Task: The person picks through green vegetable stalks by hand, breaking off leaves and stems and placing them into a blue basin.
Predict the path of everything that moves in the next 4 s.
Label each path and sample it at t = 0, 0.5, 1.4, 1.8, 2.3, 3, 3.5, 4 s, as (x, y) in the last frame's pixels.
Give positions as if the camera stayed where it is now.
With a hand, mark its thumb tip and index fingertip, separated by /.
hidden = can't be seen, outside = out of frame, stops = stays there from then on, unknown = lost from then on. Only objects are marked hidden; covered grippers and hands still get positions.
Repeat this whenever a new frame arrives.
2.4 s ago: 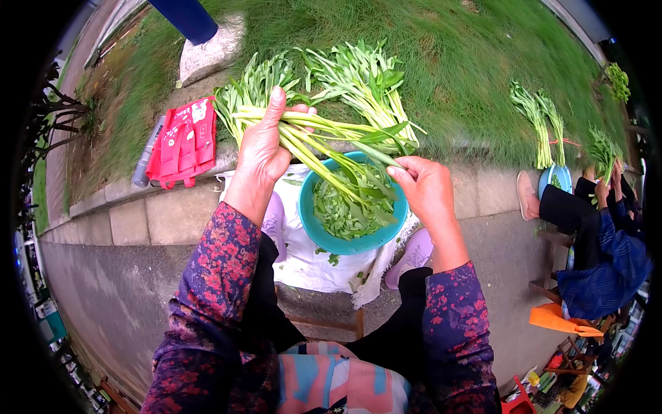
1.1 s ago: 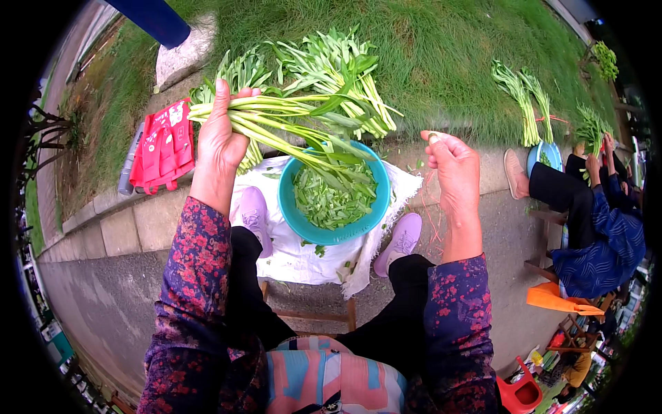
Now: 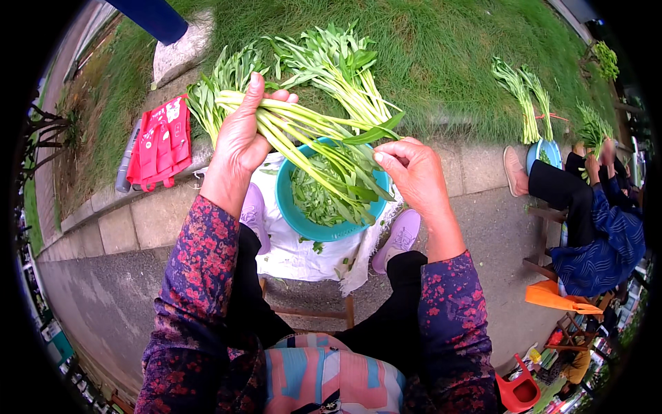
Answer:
bunch of green vegetable stalks: (306, 140) (306, 138) (296, 115) (312, 121) (324, 135) (321, 137) (303, 122) (298, 124)
left hand: (255, 76)/(269, 91) (270, 78)/(279, 89) (215, 71)/(238, 78) (252, 68)/(266, 80) (283, 75)/(298, 88) (296, 78)/(301, 88) (241, 71)/(254, 82) (256, 71)/(264, 83)
right hand: (379, 157)/(378, 151) (394, 154)/(396, 155) (383, 180)/(380, 177) (398, 147)/(399, 143) (383, 153)/(383, 148) (404, 135)/(401, 133) (442, 128)/(438, 120) (392, 154)/(390, 151)

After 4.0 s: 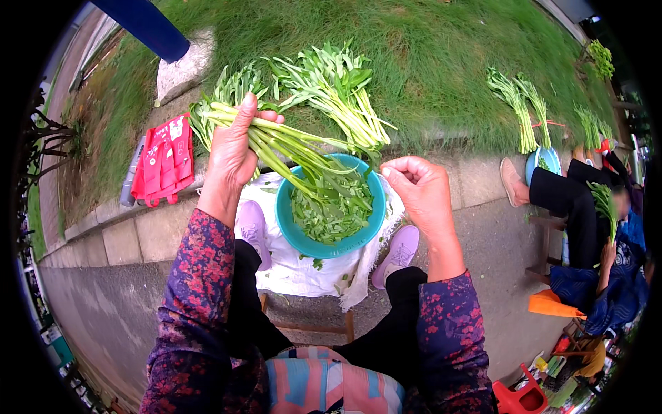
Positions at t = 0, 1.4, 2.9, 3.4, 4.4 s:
bunch of green vegetable stalks: (292, 147) (317, 180) (270, 164) (277, 150) (283, 154)
left hand: (250, 97)/(259, 107) (290, 113)/(303, 107) (200, 97)/(214, 115) (212, 99)/(224, 112) (226, 94)/(234, 117)
right hand: (383, 173)/(380, 171) (363, 170)/(378, 141) (403, 149)/(397, 166) (370, 158)/(370, 151) (370, 178)/(371, 172)

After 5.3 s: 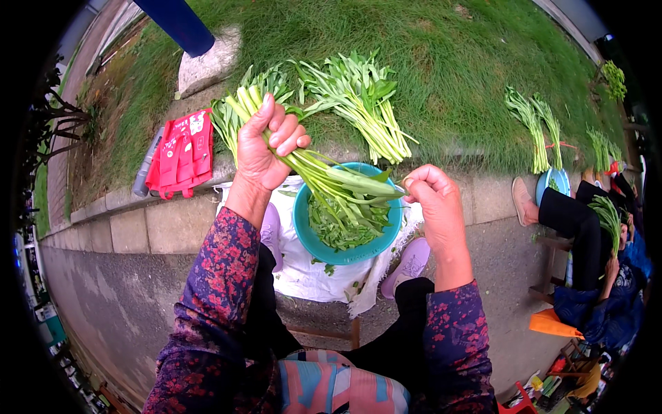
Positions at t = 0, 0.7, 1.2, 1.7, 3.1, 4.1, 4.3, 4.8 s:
bunch of green vegetable stalks: (313, 170) (287, 174) (324, 172) (347, 194) (334, 191) (332, 215) stops
left hand: (264, 94)/(267, 126) (224, 98)/(229, 129) (292, 114)/(301, 135) (368, 159)/(365, 169) (366, 208)/(376, 191) (375, 217)/(373, 219) (375, 219)/(373, 222) (371, 225)/(367, 228)
right hand: (410, 180)/(409, 183) (400, 230)/(400, 219) (357, 205)/(359, 201) (387, 180)/(388, 174) (403, 209)/(410, 205) (407, 203)/(407, 196) (405, 208)/(405, 202) (396, 216)/(400, 212)

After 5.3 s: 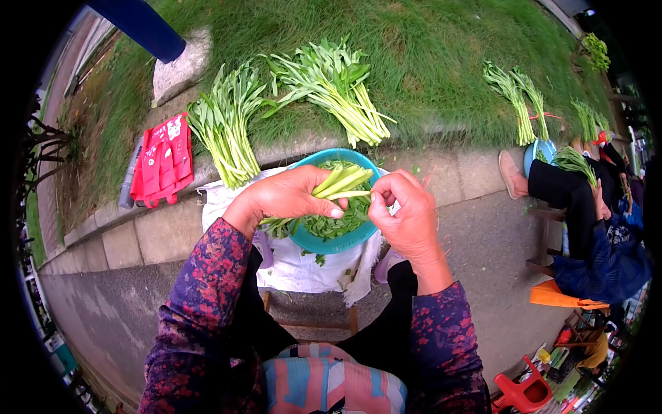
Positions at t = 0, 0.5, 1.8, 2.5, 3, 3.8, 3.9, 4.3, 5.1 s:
bunch of green vegetable stalks: (312, 201) (310, 184) (342, 183) (328, 187) (329, 184) (314, 193) (309, 190) (304, 204) (328, 206)
left hand: (341, 218)/(347, 204) (337, 195)/(340, 185) (366, 193)/(372, 180) (357, 202)/(364, 186) (354, 197)/(357, 182) (348, 198)/(356, 186) (343, 193)/(350, 182) (340, 198)/(347, 190) (363, 187)/(360, 200)
right hand: (377, 197)/(382, 193) (377, 194)/(377, 185) (391, 178)/(395, 180) (386, 171)/(385, 163) (381, 177)/(378, 175) (394, 180)/(396, 174) (403, 177)/(406, 173) (380, 185)/(380, 179) (388, 175)/(384, 178)

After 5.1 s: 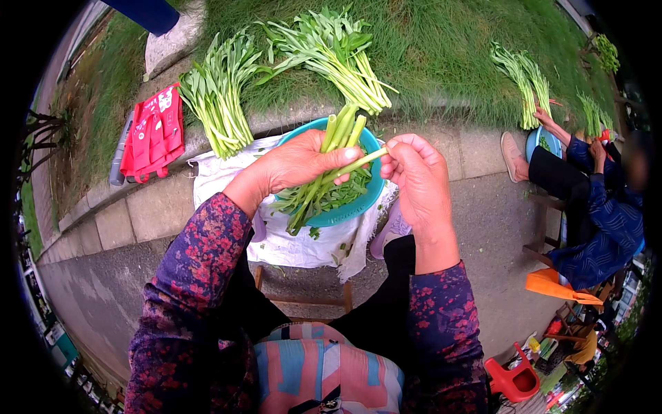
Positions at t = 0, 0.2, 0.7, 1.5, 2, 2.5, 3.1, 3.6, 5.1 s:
bunch of green vegetable stalks: (323, 174) (320, 173) (307, 163) (309, 152) (304, 142) (298, 120) (293, 113) (333, 188) (350, 192)
left hand: (362, 154)/(358, 169) (359, 150)/(357, 165) (345, 148)/(345, 163) (346, 158)/(344, 149) (333, 163)/(340, 154) (329, 156)/(344, 142) (338, 137)/(343, 115) (369, 178)/(374, 177) (382, 174)/(382, 186)
right hand: (390, 143)/(385, 146) (390, 143)/(383, 142) (385, 151)/(383, 145) (425, 133)/(415, 138) (379, 166)/(372, 158) (379, 169)/(382, 173) (376, 170)/(369, 159) (386, 147)/(373, 134) (361, 142)/(355, 133)

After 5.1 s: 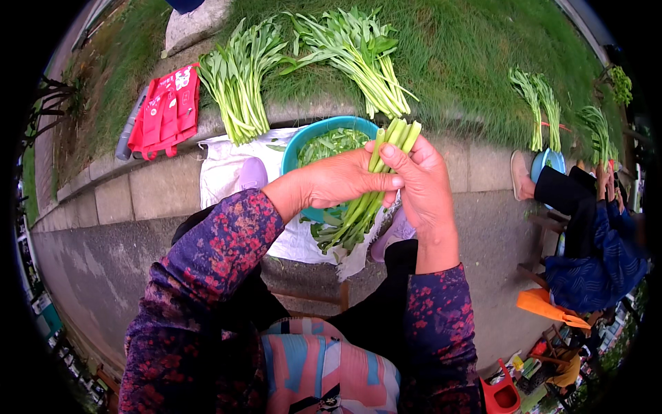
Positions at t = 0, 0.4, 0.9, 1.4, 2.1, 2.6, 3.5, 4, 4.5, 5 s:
bunch of green vegetable stalks: (370, 191) (376, 196) (367, 202) (364, 203) (366, 201) (372, 190) (302, 79) (292, 88) stops
left hand: (404, 178)/(400, 189) (395, 155)/(412, 165) (390, 163)/(403, 191) (395, 139)/(406, 182) (408, 182)/(406, 191) (405, 167)/(408, 175) (230, 50)/(244, 55) (236, 44)/(248, 51) (251, 38)/(259, 46) (240, 40)/(250, 48)
right hand: (388, 144)/(381, 134) (402, 144)/(385, 133) (399, 149)/(377, 136) (412, 130)/(389, 131) (432, 123)/(411, 119) (415, 120)/(401, 116) (403, 132)/(406, 126) (399, 135)/(401, 130) (412, 138)/(410, 146) (396, 160)/(395, 156)

